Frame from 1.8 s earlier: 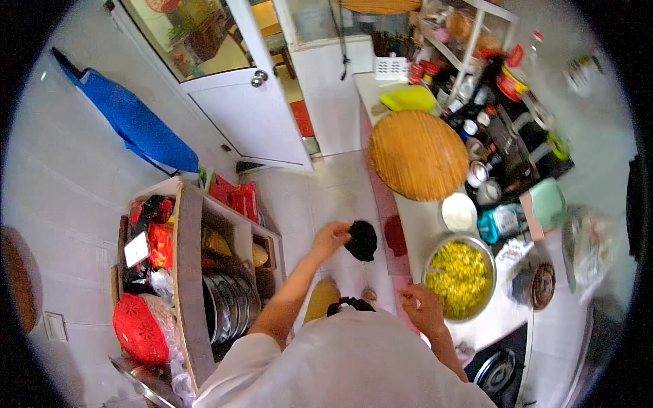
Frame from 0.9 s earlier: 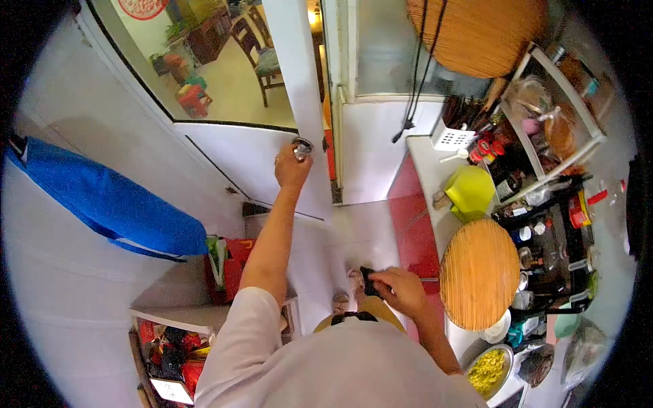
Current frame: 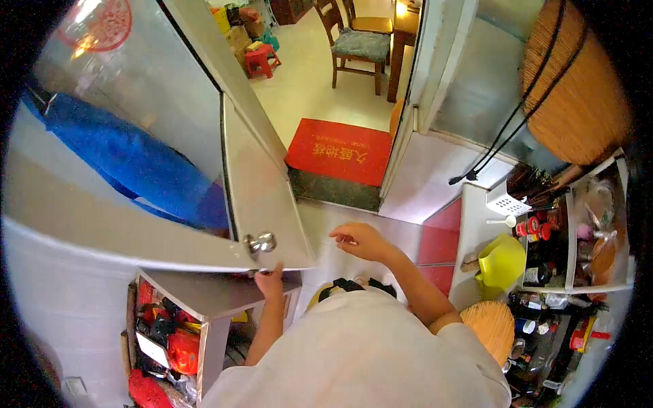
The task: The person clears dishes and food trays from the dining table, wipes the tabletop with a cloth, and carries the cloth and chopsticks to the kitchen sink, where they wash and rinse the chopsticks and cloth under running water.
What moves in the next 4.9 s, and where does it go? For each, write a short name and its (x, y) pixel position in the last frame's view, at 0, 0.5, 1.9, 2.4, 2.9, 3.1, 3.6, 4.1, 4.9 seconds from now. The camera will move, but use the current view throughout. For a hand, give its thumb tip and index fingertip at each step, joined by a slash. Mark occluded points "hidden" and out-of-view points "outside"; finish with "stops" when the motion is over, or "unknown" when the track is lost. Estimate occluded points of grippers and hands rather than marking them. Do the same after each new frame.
white door with glass panel: (189, 168) (196, 164) hidden hidden hidden hidden hidden (292, 24) (292, 24)
left hand: (283, 263)/(265, 264) (260, 267)/(246, 270) (285, 84)/(285, 88) (273, 78)/(270, 81) (288, 7)/(288, 9) (280, 17)/(280, 19) (276, 18)/(277, 18) outside outside
right hand: (342, 245)/(334, 235) (326, 189)/(321, 185) (348, 65)/(346, 65) (327, 25)/(326, 26) outside outside outside outside/(349, 2) (348, 12)/(346, 15)

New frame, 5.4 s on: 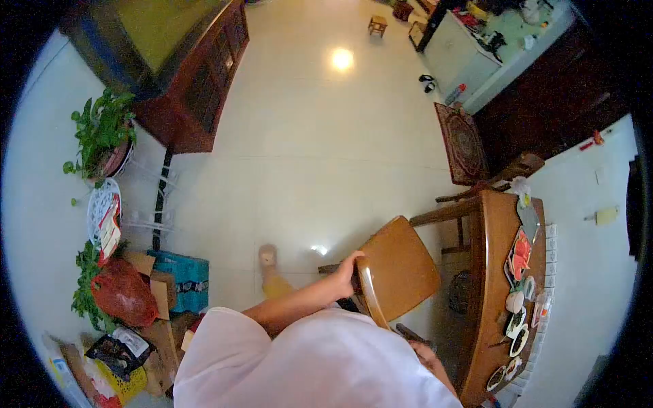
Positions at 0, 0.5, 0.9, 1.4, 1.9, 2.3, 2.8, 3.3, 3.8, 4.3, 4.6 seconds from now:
wooden chair with bare seat: (393, 277) (337, 222) (329, 184) (348, 177) (351, 171) (350, 170) (347, 168) (377, 167) stops
wooden chair with grey cushion: (396, 377) (396, 377) (396, 377) (396, 377) (396, 377) (396, 377) (396, 377) (396, 377) (396, 377) (388, 387) (382, 382)
left hand: (364, 252)/(369, 265) (241, 194)/(257, 206) (236, 133)/(246, 141) (304, 102)/(310, 110) (322, 85)/(325, 93) (322, 83)/(327, 90) (324, 85)/(327, 92) (325, 167)/(322, 171) (374, 263)/(372, 260) (384, 381)/(373, 373) (383, 382)/(367, 377)
right hand: (408, 343)/(403, 346) (357, 281)/(357, 285) (333, 238)/(332, 243) (354, 206)/(350, 214) (335, 182)/(331, 192) (332, 181)/(329, 190) (337, 186)/(330, 189) (295, 327)/(297, 324) (332, 386)/(336, 381) outside outside

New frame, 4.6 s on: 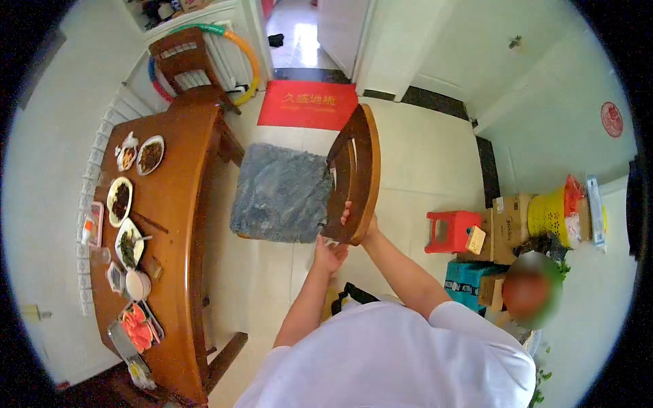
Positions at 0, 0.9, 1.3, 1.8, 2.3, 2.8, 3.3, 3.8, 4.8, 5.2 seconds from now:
wooden chair with grey cushion: (301, 192) (343, 202) (374, 219) (370, 219) (280, 259) (280, 259) (280, 259) hidden hidden hidden
left hand: (321, 235)/(337, 240) (390, 235)/(397, 246) (323, 303)/(325, 297) (304, 344)/(308, 344) (232, 345)/(234, 344) (164, 323)/(163, 319) (166, 333)/(165, 330) (172, 352)/(172, 347) (138, 290)/(132, 291) (142, 293)/(135, 290)
right hand: (362, 199)/(348, 202) (425, 205)/(412, 210) (458, 217)/(447, 220) (468, 228)/(463, 229) (499, 177)/(502, 171) (223, 220)/(220, 216) (152, 248)/(151, 248) (135, 229)/(140, 225) (137, 237)/(139, 233) (142, 233)/(144, 230)

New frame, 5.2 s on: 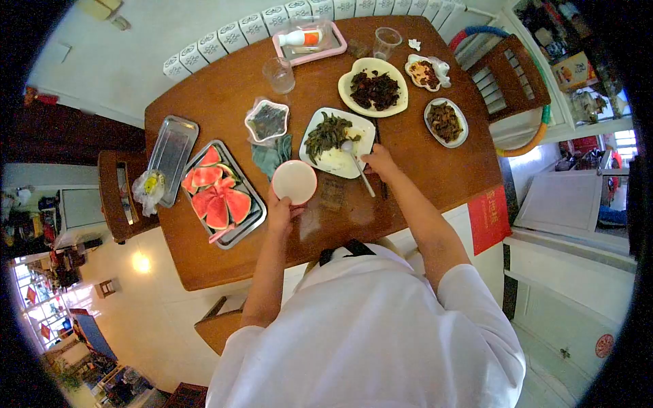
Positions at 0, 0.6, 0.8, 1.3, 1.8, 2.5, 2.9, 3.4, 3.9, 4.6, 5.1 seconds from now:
pink bowl: (294, 183) (282, 191) (268, 194) (228, 192) (183, 156) (186, 116) (201, 107) (206, 105) stops
square plate of green beans with spoon: (337, 143) (348, 148) (348, 148) (315, 140) (261, 130) (230, 80) (235, 74) stops
left hand: (290, 201)/(280, 178) (278, 213)/(270, 190) (265, 216)/(253, 193) (232, 213)/(222, 195) (181, 175)/(178, 158) (182, 129)/(180, 116) (197, 120)/(194, 108) (205, 118)/(200, 106) (205, 120)/(200, 121) (160, 196)/(156, 202) (159, 203)/(158, 209)
right hand: (361, 156)/(362, 153) (374, 160)/(374, 154) (374, 158)/(373, 152) (347, 144)/(345, 139) (287, 137)/(288, 133) (238, 92)/(244, 91) (243, 86)/(251, 83) (244, 85)/(247, 88) (231, 113)/(233, 107) (246, 189)/(248, 177) (244, 192)/(240, 187)

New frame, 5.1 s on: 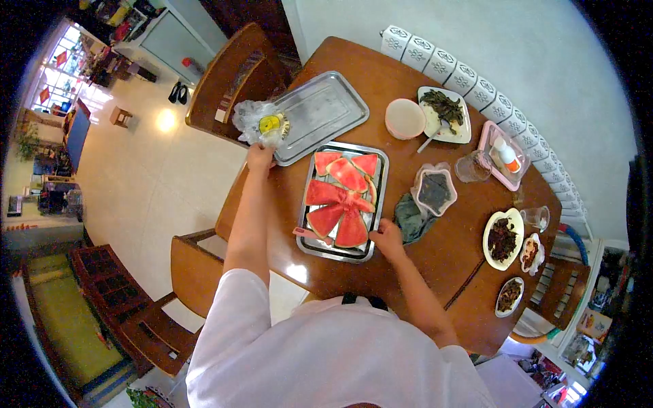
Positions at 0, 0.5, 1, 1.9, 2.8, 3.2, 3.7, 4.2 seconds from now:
metal tray with plastic bag: (312, 116) (310, 121) (336, 91) (364, 78) stops
metal tray of watermelon slices: (342, 201) (340, 204) (335, 199) (314, 170) (307, 156) stops
star-shaped bowl with plastic liner: (434, 189) (434, 189) (434, 189) (434, 189) (437, 193) (408, 179) (380, 166) (381, 167)
left hand: (274, 146)/(267, 148) (273, 154)/(271, 155) (294, 113)/(291, 110) (291, 94)/(287, 87) (425, 195)/(419, 186) (393, 181)/(386, 176) (366, 173)/(353, 166) (438, 217)/(438, 205)
right hand: (374, 235)/(374, 226) (366, 238)/(362, 228) (358, 234)/(355, 225) (330, 204)/(330, 194) (433, 236)/(440, 228) (438, 274)/(441, 267) (448, 273)/(450, 267) (504, 207)/(501, 201)

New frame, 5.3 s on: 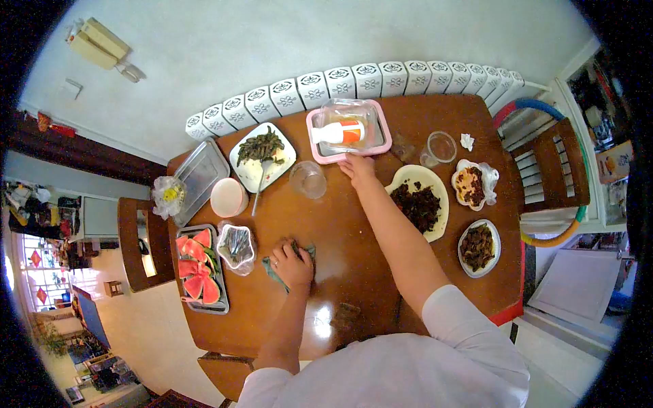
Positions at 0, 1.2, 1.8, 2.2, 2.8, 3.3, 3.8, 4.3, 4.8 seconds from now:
pink tray with white bottle: (349, 132) (335, 121) stops
clear plastic cup: (438, 150) (437, 146) (437, 143) (431, 127) (390, 133) (354, 142) (304, 163) (307, 170) (311, 172)
right hand: (345, 153)/(346, 152) (430, 154)/(460, 129) (436, 149)/(455, 130) (432, 138)/(452, 108) (386, 152)/(400, 109) (336, 169)/(358, 117) (289, 189)/(295, 144) (292, 192)/(299, 150) (296, 195)/(310, 150)

